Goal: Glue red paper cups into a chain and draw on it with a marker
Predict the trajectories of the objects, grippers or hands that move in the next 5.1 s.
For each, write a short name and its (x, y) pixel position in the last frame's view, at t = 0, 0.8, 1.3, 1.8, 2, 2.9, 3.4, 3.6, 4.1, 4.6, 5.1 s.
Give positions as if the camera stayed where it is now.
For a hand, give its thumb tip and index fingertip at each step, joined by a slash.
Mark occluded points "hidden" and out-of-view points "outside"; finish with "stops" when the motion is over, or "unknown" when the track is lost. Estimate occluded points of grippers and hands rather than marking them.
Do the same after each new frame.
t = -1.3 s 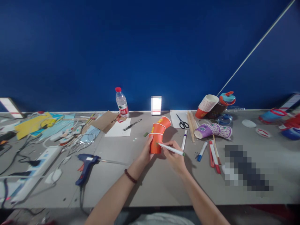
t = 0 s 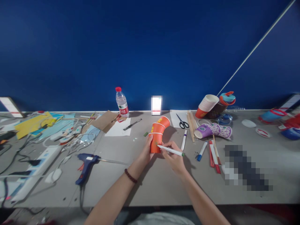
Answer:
white marker with green end: (170, 150) (174, 147) (173, 147) (171, 147) (172, 148) (170, 149) (177, 146) (179, 146) (171, 146) (175, 150) (173, 150)
right hand: (162, 148)/(163, 149) (166, 144)/(167, 145) (166, 145)/(166, 146) (164, 146)/(165, 146) (164, 146)/(164, 146) (163, 147)/(163, 148) (170, 143)/(169, 143) (173, 141)/(170, 138) (161, 148)/(165, 139) (170, 146)/(165, 142) (165, 147)/(165, 146)

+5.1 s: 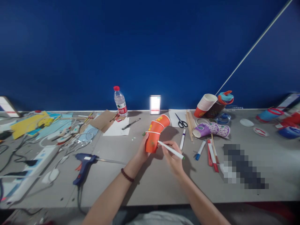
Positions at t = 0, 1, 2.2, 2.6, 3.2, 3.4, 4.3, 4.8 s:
chain of red paper cups: (155, 131) (155, 132) (155, 132) (155, 132) (155, 132) (154, 132) (150, 131) (147, 132)
left hand: (148, 132)/(156, 137) (149, 134)/(155, 136) (149, 134)/(154, 136) (149, 134)/(154, 136) (148, 134)/(156, 137) (147, 133)/(156, 135) (148, 133)/(152, 132) (148, 133)/(152, 132)
right hand: (163, 147)/(163, 145) (161, 147)/(160, 146) (161, 147)/(160, 146) (161, 147)/(160, 146) (162, 146)/(161, 146) (165, 146)/(163, 144) (161, 148)/(164, 138) (162, 147)/(165, 138)

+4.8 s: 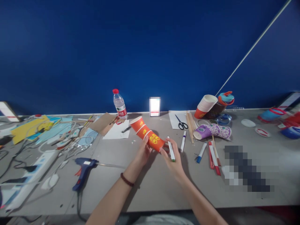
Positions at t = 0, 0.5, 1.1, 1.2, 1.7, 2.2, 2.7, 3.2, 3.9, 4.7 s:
chain of red paper cups: (147, 135) (148, 133) (158, 130) (156, 129) (157, 130) (159, 130) (157, 130) (150, 134) (147, 135) (147, 135)
white marker with green end: (171, 150) (169, 150) (172, 148) (172, 148) (171, 148) (174, 148) (174, 149) (173, 150) (173, 154) (173, 159)
left hand: (148, 135)/(152, 134) (149, 136)/(153, 134) (155, 143)/(152, 132) (160, 148)/(151, 130) (162, 150)/(149, 130) (162, 152)/(152, 131) (162, 153)/(148, 132) (148, 138)/(155, 134) (141, 135)/(152, 134) (147, 137)/(154, 136)
right hand: (162, 149)/(166, 140) (158, 153)/(164, 141) (165, 146)/(167, 140) (165, 146)/(167, 140) (162, 150)/(167, 140) (166, 148)/(170, 139) (164, 148)/(171, 139) (164, 150)/(169, 140) (163, 152)/(165, 143) (167, 152)/(161, 146)

